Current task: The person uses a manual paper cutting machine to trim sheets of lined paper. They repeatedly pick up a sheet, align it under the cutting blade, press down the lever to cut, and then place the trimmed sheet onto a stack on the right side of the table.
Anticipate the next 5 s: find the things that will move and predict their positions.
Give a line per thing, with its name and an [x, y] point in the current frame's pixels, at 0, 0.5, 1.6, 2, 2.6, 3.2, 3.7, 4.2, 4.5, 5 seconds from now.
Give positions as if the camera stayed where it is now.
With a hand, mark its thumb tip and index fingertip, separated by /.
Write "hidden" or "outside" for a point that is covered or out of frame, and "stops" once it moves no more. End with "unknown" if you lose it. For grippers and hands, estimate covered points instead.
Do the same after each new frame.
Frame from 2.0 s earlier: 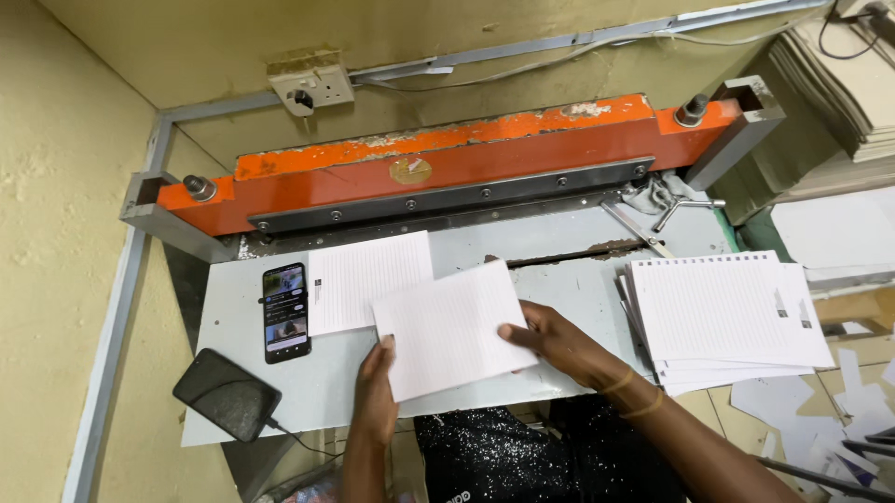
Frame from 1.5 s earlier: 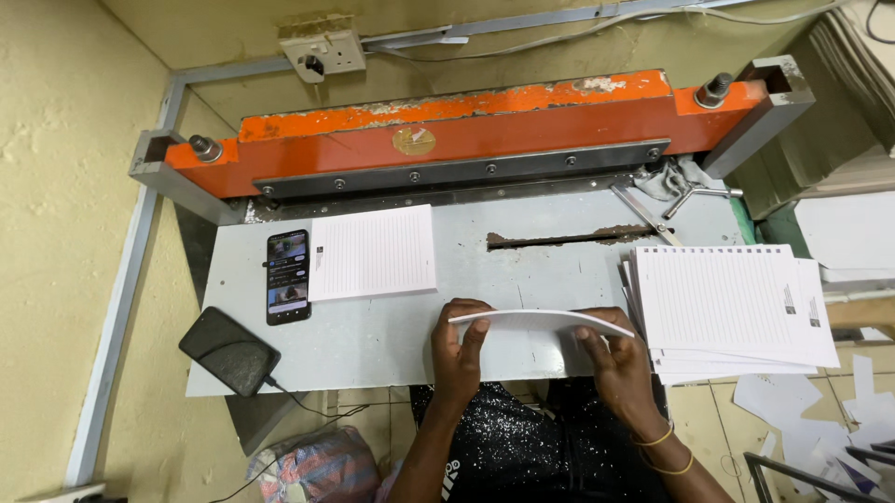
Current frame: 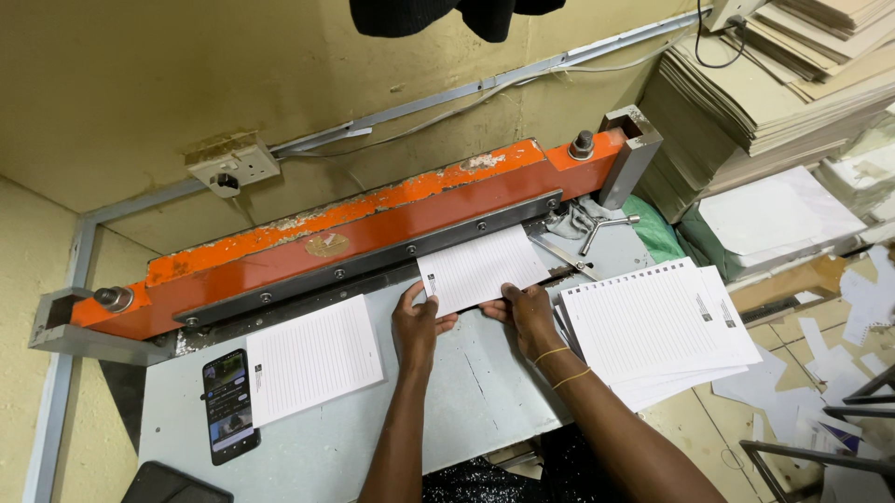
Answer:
bunch of lined paper sheets: [482, 270] [484, 271] [650, 328] [642, 322] stops
bunch of lined paper sheets: [315, 358] [315, 358] [314, 356] [377, 400] [475, 376] [481, 362] [484, 280] [482, 269] stops
left hand: [433, 299]/[423, 285] [429, 304]/[418, 291] [331, 379]/[332, 374] [315, 473]/[303, 456] [413, 405]/[415, 386] [434, 372]/[419, 357] [431, 317]/[424, 309] [434, 303]/[425, 289] [431, 312]/[420, 299] [356, 401]/[354, 389]
right hand: [505, 285]/[504, 288] [506, 283]/[504, 287] [621, 382]/[612, 348] [403, 389]/[401, 365] [511, 378]/[510, 374] [538, 383]/[538, 397] [511, 305]/[501, 312] [510, 288]/[506, 290] [510, 286]/[507, 288] [507, 281]/[509, 286]

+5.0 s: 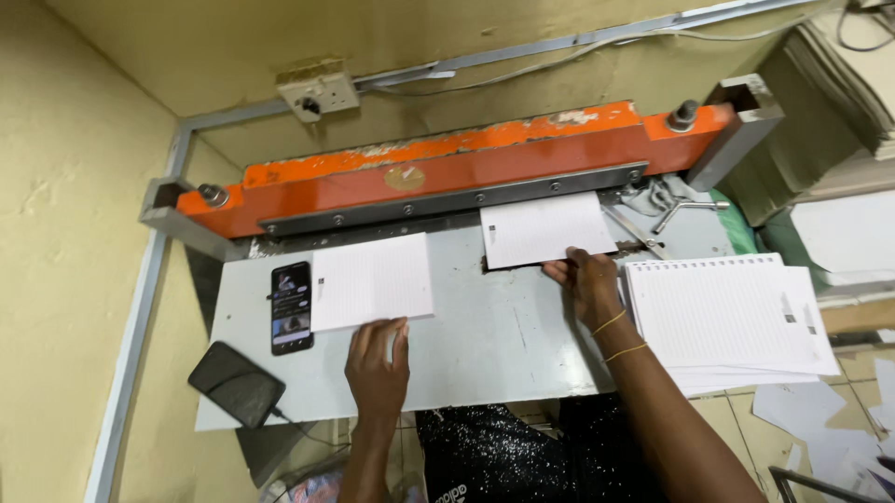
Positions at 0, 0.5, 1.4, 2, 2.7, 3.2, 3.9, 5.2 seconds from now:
bunch of lined paper sheets: [547, 231] [807, 274] [710, 307] [710, 307] [710, 307] [710, 307] [710, 307] hidden
bunch of lined paper sheets: [372, 281] [375, 281] [499, 342] [538, 329] [546, 238] [546, 231] [547, 229] [712, 301]
bunch of lined paper sheets: hidden hidden [372, 282] [372, 282] [372, 282] [372, 282] [372, 282] [489, 341]
left hand: [406, 330]/[405, 319] [395, 314]/[398, 310] [428, 328]/[438, 315] [491, 325]/[483, 317] [488, 268]/[477, 259] [492, 253]/[484, 240] [405, 326]/[402, 315] [407, 336]/[415, 319]
right hand: [569, 250]/[569, 255] [798, 341]/[794, 321] [548, 327]/[575, 332] [577, 340]/[576, 353] [570, 260]/[563, 266] [572, 249]/[566, 257] [568, 247]/[569, 254] [534, 335]/[538, 328]

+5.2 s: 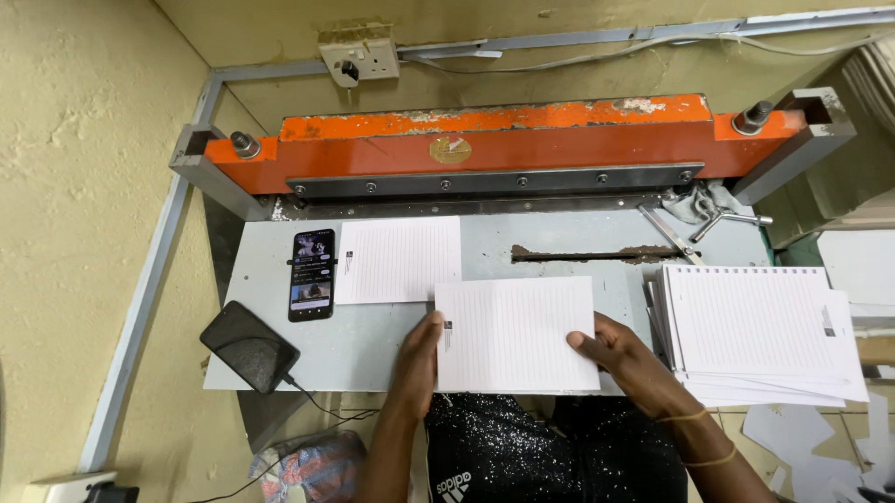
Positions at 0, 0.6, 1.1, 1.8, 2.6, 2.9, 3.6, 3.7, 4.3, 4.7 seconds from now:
bunch of lined paper sheets: [516, 334] [556, 336] [572, 253] [578, 228] [580, 227] [784, 271] [748, 321] stops
bunch of lined paper sheets: [399, 260] [399, 260] [399, 260] [399, 260] [399, 260] [401, 258] [486, 324] [505, 323] [543, 336] [550, 324]
left hand: [437, 320]/[441, 303] [509, 330]/[504, 322] [528, 248]/[513, 244] [522, 247]/[515, 234] [413, 299]/[416, 293] [414, 294]/[419, 290] [459, 350]/[440, 329] [423, 319]/[399, 299] [495, 340]/[493, 326] [506, 308]/[484, 303]
right hand: [569, 333]/[567, 327] [597, 350]/[589, 355] [597, 290]/[581, 300] [600, 252]/[587, 259] [599, 253]/[601, 261] [808, 339]/[790, 339] [523, 320]/[522, 307] [546, 322]/[561, 315] [581, 346]/[577, 339] [596, 349]/[594, 348]

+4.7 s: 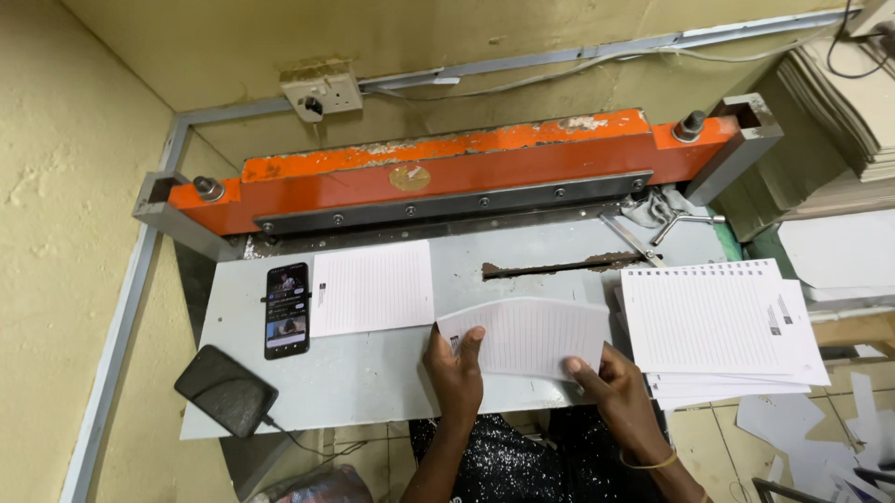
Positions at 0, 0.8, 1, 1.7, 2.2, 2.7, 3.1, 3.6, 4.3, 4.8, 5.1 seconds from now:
bunch of lined paper sheets: [524, 338] [548, 244] [549, 239] [547, 239] [766, 247] [711, 313] stops
bunch of lined paper sheets: [372, 288] [372, 288] [372, 288] [372, 288] [374, 285] [377, 287] [493, 331] [504, 329] [545, 258] [550, 238] [551, 236]
left hand: [479, 327]/[458, 323] [494, 264]/[483, 251] [497, 262]/[485, 247] [399, 337]/[398, 323] [392, 325]/[392, 318] [383, 316]/[388, 312] [425, 328]/[399, 304] [466, 339]/[448, 336] [499, 264]/[486, 265] [496, 261]/[484, 248] [497, 266]/[482, 252]
right hand: [570, 360]/[570, 358] [566, 264]/[556, 270] [566, 265]/[557, 269] [564, 261]/[563, 264] [758, 309]/[750, 328] [606, 336]/[583, 329] [537, 318]/[532, 320] [558, 336]/[553, 331] [559, 290]/[547, 300] [567, 262]/[562, 263] [568, 261]/[567, 262]

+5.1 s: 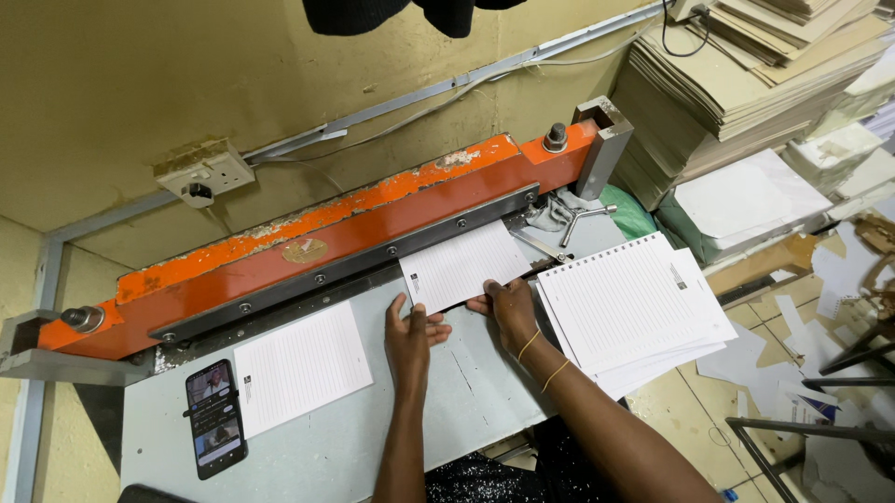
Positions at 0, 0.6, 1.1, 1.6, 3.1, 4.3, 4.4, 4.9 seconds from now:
bunch of lined paper sheets: [464, 267] [467, 266] [465, 291] [645, 301] [632, 298] stops
bunch of lined paper sheets: [303, 369] [303, 369] [297, 368] [299, 365] [448, 342] [468, 270] stops
left hand: [420, 311]/[405, 299] [327, 408]/[325, 401] [327, 400]/[328, 395] [315, 392]/[320, 391] [409, 352]/[392, 338] [417, 312]/[408, 299] [410, 342]/[402, 327] [330, 406]/[327, 396]
right hand: [490, 284]/[491, 284] [489, 283]/[491, 286] [494, 302]/[502, 316] [630, 360]/[616, 320] [505, 373]/[508, 390] [497, 282]/[493, 285] [496, 283]/[496, 284] [487, 288]/[489, 289]

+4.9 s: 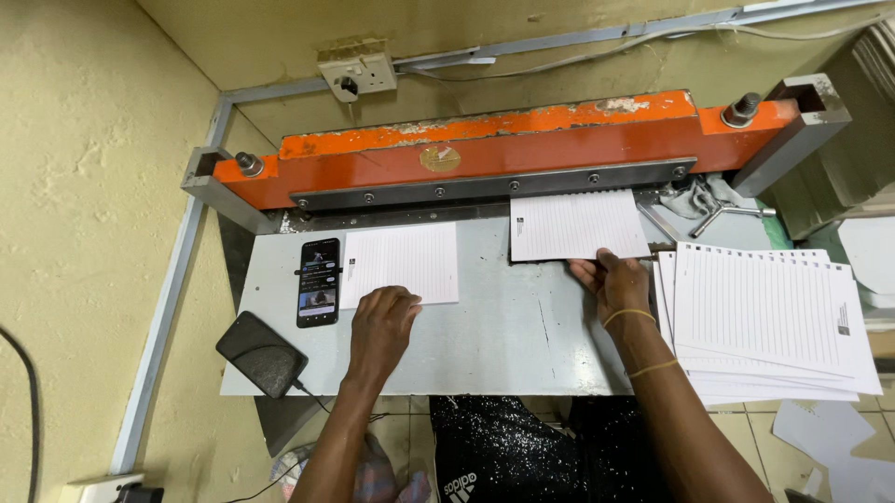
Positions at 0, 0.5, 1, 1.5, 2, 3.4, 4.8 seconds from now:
bunch of lined paper sheets: [576, 226] [830, 273] [762, 307] [762, 307] [762, 307] [762, 307] hidden
bunch of lined paper sheets: [399, 264] [403, 265] [470, 338] [557, 325] [549, 330] [579, 230] [760, 309]
left hand: [416, 309]/[416, 299] [412, 296]/[419, 294] [474, 380]/[476, 372] [496, 323]/[501, 309] [504, 321]/[495, 323] [523, 250]/[513, 236] [411, 300]/[424, 295]
right hand: [597, 252]/[597, 255] [800, 373]/[764, 319] [521, 332]/[512, 340] [606, 333]/[603, 316] [598, 347]/[590, 347] [608, 252]/[603, 256] [710, 355]/[705, 325]

